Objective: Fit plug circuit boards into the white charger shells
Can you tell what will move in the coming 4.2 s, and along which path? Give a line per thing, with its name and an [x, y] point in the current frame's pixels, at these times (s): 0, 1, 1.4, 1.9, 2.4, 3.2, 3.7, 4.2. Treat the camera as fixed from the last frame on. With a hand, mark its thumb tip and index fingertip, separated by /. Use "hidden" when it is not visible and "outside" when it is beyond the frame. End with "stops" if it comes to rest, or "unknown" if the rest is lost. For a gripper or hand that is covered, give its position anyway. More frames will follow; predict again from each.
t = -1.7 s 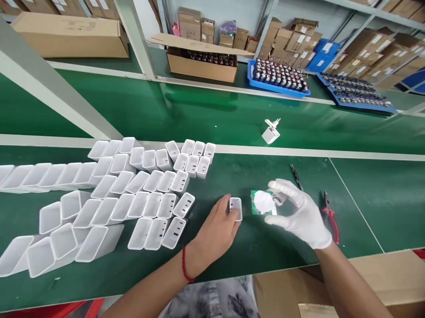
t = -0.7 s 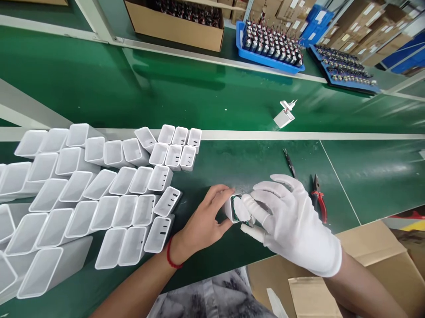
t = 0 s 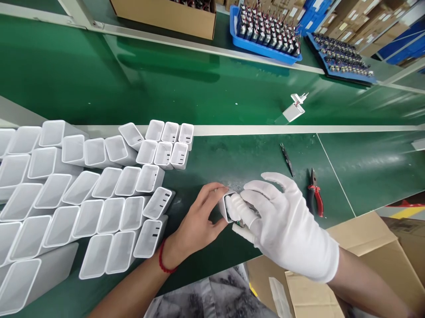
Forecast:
white charger shell: [229, 208] [226, 203] [227, 205] [225, 202] [228, 200] [227, 200] [242, 204] [234, 194]
circuit board with plug: [236, 207] [238, 200] [236, 200] [235, 203] [238, 202] [232, 197] [249, 174] [252, 171]
left hand: [220, 214]/[231, 192] [225, 205]/[227, 190] [226, 205]/[227, 188] [224, 205]/[229, 190] [225, 204]/[229, 188] [222, 196]/[223, 183] [225, 211]/[233, 194] [221, 207]/[224, 190]
right hand: [238, 214]/[234, 200] [233, 215]/[221, 203] [231, 214]/[222, 203] [228, 211]/[222, 193] [229, 210]/[225, 185] [229, 216]/[228, 191] [251, 190]/[238, 178] [242, 189]/[237, 178]

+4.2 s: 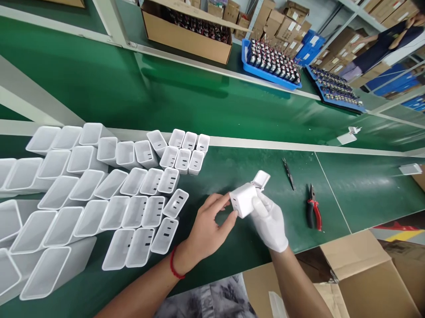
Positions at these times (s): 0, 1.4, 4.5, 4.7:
white charger shell: [243, 201] [262, 183] [320, 120] [320, 120]
circuit board with plug: [260, 181] [266, 163] [324, 106] [324, 106]
left hand: [233, 211]/[236, 196] [224, 207]/[229, 201] [224, 275]/[228, 254] [246, 264]/[252, 256]
right hand: [252, 196]/[246, 186] [273, 174]/[264, 167] [243, 197]/[238, 181] [211, 181]/[208, 163]

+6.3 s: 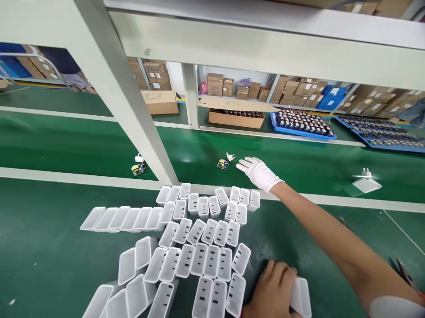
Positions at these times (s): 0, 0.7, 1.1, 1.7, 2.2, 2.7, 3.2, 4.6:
white charger shell: [300, 297] [301, 294] [308, 291] [317, 285] [303, 277] [304, 277] [305, 272] [311, 282]
circuit board with plug: [224, 163] [257, 175] [397, 289] [397, 288] [345, 287] [330, 280] [328, 270] [323, 268]
left hand: outside/[298, 276] [303, 312]/[294, 268] outside/[305, 267] [342, 315]/[317, 265] [315, 293]/[309, 262] [314, 290]/[310, 262] [315, 291]/[309, 260] [304, 274]/[304, 261]
right hand: [249, 171]/[236, 166] [257, 172]/[253, 163] [327, 251]/[307, 230] [345, 292]/[341, 259] [342, 302]/[334, 284] [334, 292]/[326, 280] [329, 293]/[318, 265] [313, 285]/[306, 288]

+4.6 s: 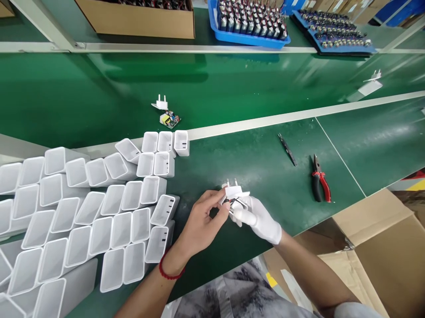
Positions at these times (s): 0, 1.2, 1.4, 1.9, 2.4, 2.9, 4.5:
white charger shell: [234, 207] [239, 208] [237, 211] [238, 211] [243, 192] [229, 183] [268, 89]
circuit board with plug: [235, 197] [245, 207] [244, 213] [238, 202] [247, 163] [229, 156] [275, 67]
circuit board with plug: [168, 116] [168, 116] [168, 116] [168, 116] [168, 116] [168, 116] [281, 99]
left hand: [228, 203]/[233, 189] [229, 208]/[234, 187] [229, 207]/[235, 186] [225, 195]/[227, 181] [229, 206]/[230, 185] [224, 201]/[228, 185] [175, 154]/[180, 148]
right hand: [232, 211]/[230, 213] [242, 213]/[227, 201] [245, 210]/[227, 198] [242, 203]/[226, 186] [255, 172]/[237, 169] [247, 165]/[230, 165] [287, 96]/[287, 93]

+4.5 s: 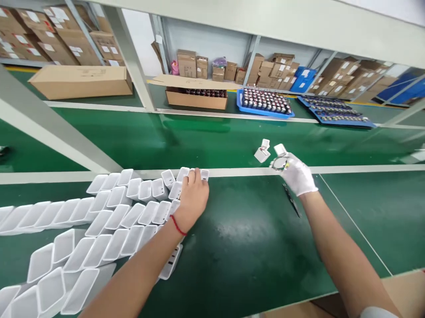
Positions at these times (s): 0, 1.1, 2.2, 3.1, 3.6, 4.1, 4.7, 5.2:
white charger shell: [204, 176] [235, 235] [233, 234] [233, 232] [234, 235] [235, 233] [231, 231] [245, 227]
circuit board with plug: [280, 161] [234, 224] [231, 221] [235, 226] [235, 233] [237, 226] [232, 224] [251, 209]
left hand: [200, 187]/[203, 183] [234, 243]/[236, 220] [231, 242]/[233, 220] [230, 235]/[233, 220] [231, 236]/[235, 223] [230, 230]/[233, 218] [229, 226]/[230, 216] [227, 234]/[233, 226]
right hand: [286, 158]/[287, 155] [244, 248]/[262, 203] [240, 253]/[258, 205] [229, 241]/[228, 235] [234, 245]/[230, 229] [232, 236]/[227, 220] [237, 246]/[233, 220] [258, 217]/[248, 211]

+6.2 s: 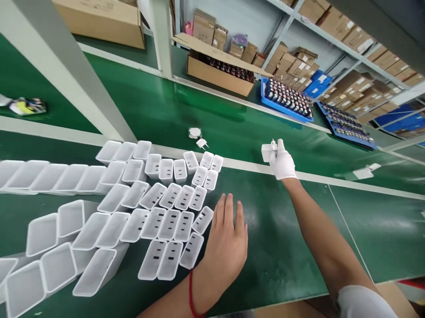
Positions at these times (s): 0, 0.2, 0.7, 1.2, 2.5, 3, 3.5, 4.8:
white charger shell: [268, 153] [265, 151] [296, 153] stops
circuit board with plug: [274, 146] [264, 145] [294, 146] stops
white charger shell: [211, 180] [211, 180] [219, 198] [236, 210] [262, 225] [263, 225] [262, 225] [266, 229]
circuit board with plug: [197, 136] [197, 136] [197, 136] [235, 138] [283, 229] [280, 228] [279, 227] [282, 231]
left hand: [241, 225]/[242, 204] [226, 211]/[224, 193] [228, 217]/[232, 200] [229, 222]/[234, 200] [257, 235]/[271, 214] [258, 237]/[272, 214] [259, 237]/[271, 214] [261, 240]/[274, 217]
right hand: [273, 153]/[280, 141] [268, 149]/[275, 141] [219, 137]/[230, 129] [228, 146]/[232, 142] [282, 235]/[277, 221] [283, 236]/[277, 224] [282, 237]/[277, 222] [288, 237]/[283, 237]

